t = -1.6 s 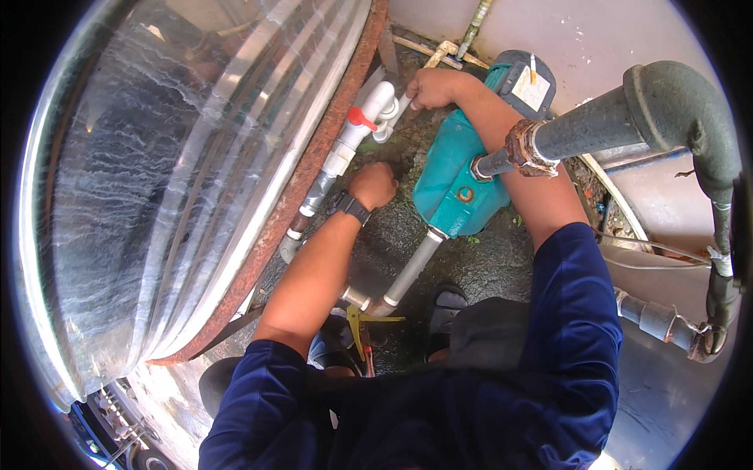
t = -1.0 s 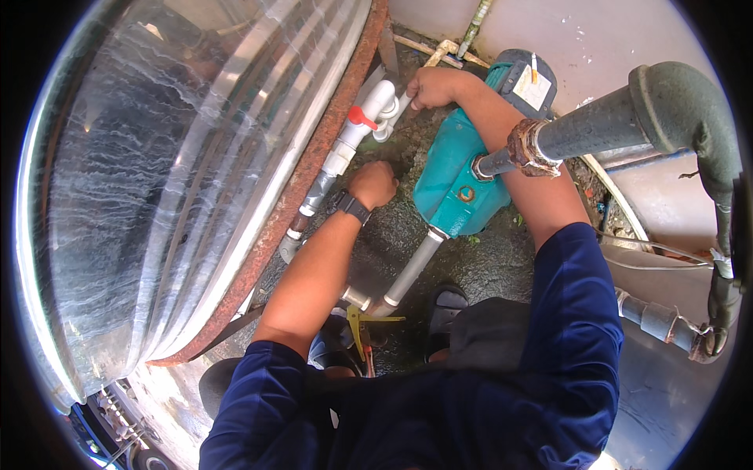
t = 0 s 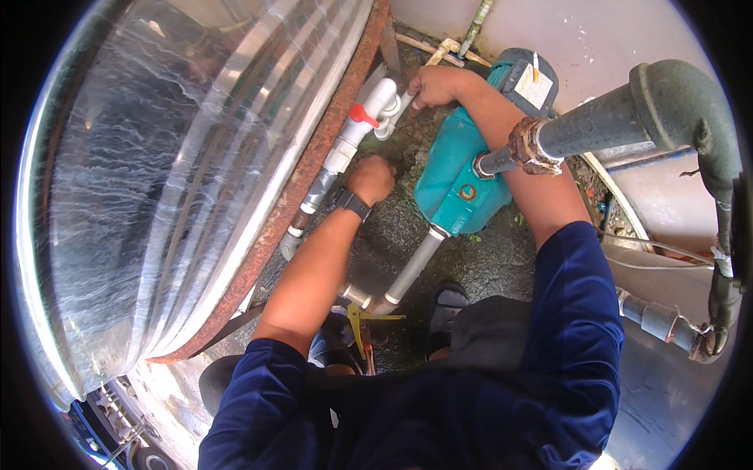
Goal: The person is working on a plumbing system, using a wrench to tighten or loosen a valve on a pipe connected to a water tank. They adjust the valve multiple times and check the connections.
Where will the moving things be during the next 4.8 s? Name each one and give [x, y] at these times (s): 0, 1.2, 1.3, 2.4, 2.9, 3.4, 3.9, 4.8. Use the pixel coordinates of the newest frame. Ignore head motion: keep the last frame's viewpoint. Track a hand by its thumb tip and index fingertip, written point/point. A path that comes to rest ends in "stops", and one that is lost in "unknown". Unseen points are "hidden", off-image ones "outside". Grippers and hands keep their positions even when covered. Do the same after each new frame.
left hand: [390, 175]/[385, 176] [391, 178]/[384, 153] [393, 180]/[385, 158] stops

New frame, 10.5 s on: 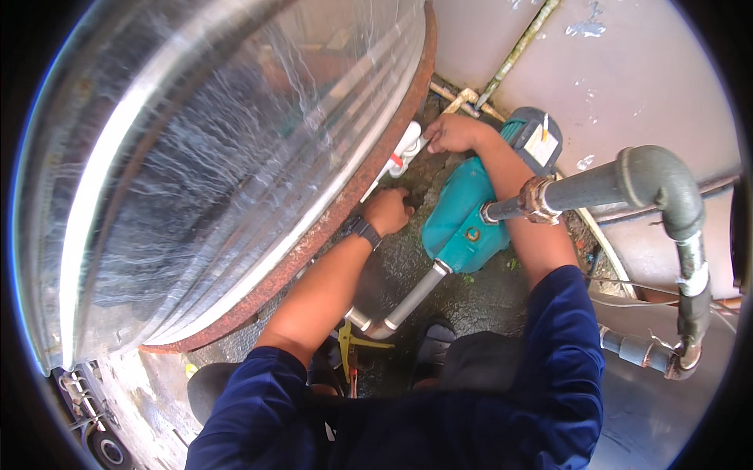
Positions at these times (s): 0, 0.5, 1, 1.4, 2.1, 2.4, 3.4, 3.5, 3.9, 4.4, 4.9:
cream PVC pipe with elbow: [448, 113] [438, 124] [443, 119] [443, 119] [443, 119] [443, 119] [446, 113] [448, 110] [450, 107] stops
left hand: [409, 209]/[402, 194] [405, 197]/[400, 188] [410, 194]/[403, 188] [405, 194]/[396, 183] [415, 172]/[394, 169] [410, 171]/[404, 162] [417, 166]/[404, 160] [417, 167]/[404, 162] [417, 165]/[406, 161] [418, 168]/[410, 166] [421, 162]/[411, 157]
right hand: [431, 150]/[427, 137] [445, 100]/[435, 93] [594, 108]/[596, 107] [575, 149]/[580, 148] [552, 169]/[556, 166] [539, 164]/[540, 160] [556, 161]/[556, 159] [557, 160]/[557, 155] stops

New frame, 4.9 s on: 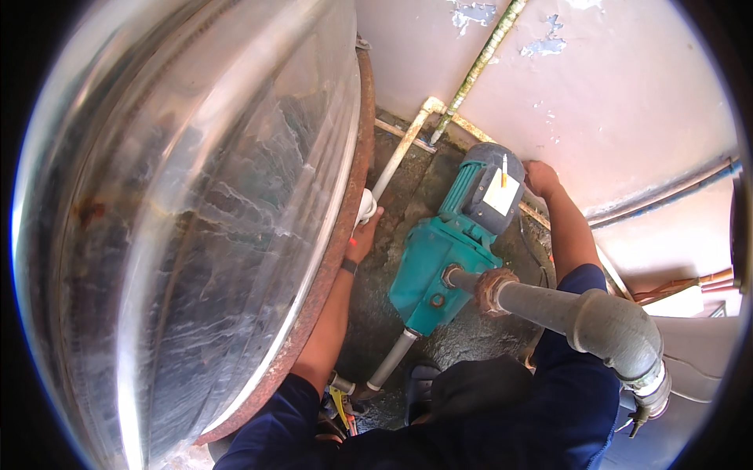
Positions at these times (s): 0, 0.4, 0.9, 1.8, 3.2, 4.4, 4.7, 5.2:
left hand: [381, 212]/[370, 206] [381, 208]/[369, 203] [379, 216]/[368, 207] [379, 210]/[372, 215] [373, 203]/[366, 195] [380, 208]/[371, 193] [376, 207]/[366, 192] [376, 204]/[365, 189]
right hand: [524, 176]/[525, 170] [524, 176]/[525, 170] [522, 172]/[522, 167] [523, 168]/[522, 165] [526, 169]/[529, 167] [384, 209]/[371, 184] [377, 216]/[359, 191] [374, 214]/[359, 196]

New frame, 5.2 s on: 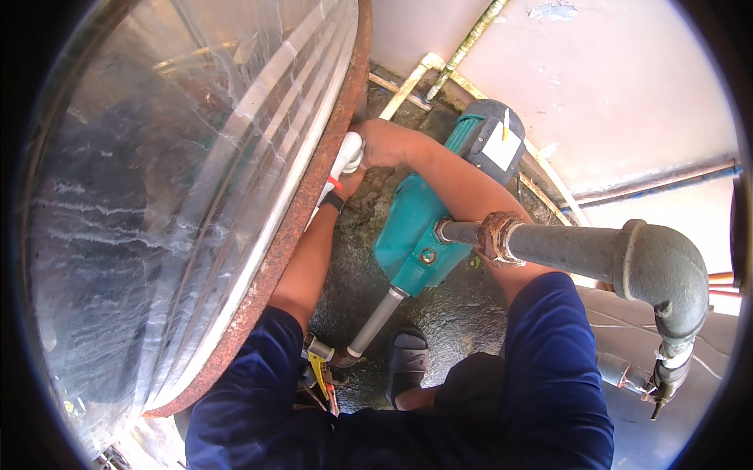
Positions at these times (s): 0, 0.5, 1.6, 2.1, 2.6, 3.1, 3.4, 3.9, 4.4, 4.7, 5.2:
cream PVC pipe with elbow: [400, 98] [401, 97] [395, 109] [394, 111] [394, 112] [393, 113] [394, 112] stops
left hand: [365, 160]/[355, 144] [360, 160]/[351, 148] [359, 166]/[351, 153] [361, 167]/[347, 165] [360, 159]/[349, 147] [361, 160]/[353, 148] [362, 163]/[351, 152] [360, 157]/[348, 149] stops

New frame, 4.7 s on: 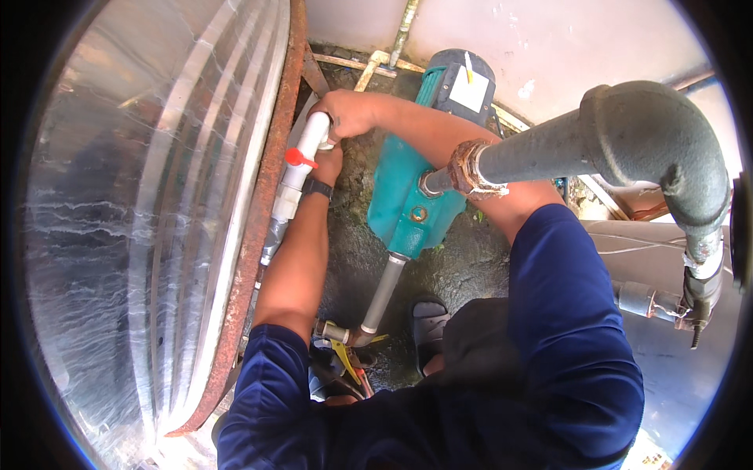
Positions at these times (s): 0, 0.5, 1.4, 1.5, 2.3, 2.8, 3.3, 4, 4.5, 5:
right hand: [331, 142]/[313, 129] [333, 141]/[314, 124] [335, 145]/[322, 127] [335, 145]/[323, 127] [334, 147]/[319, 122] [333, 149]/[321, 125] [337, 146]/[321, 125] [334, 150]/[329, 132] [335, 152]/[324, 131] [339, 148]/[321, 131]

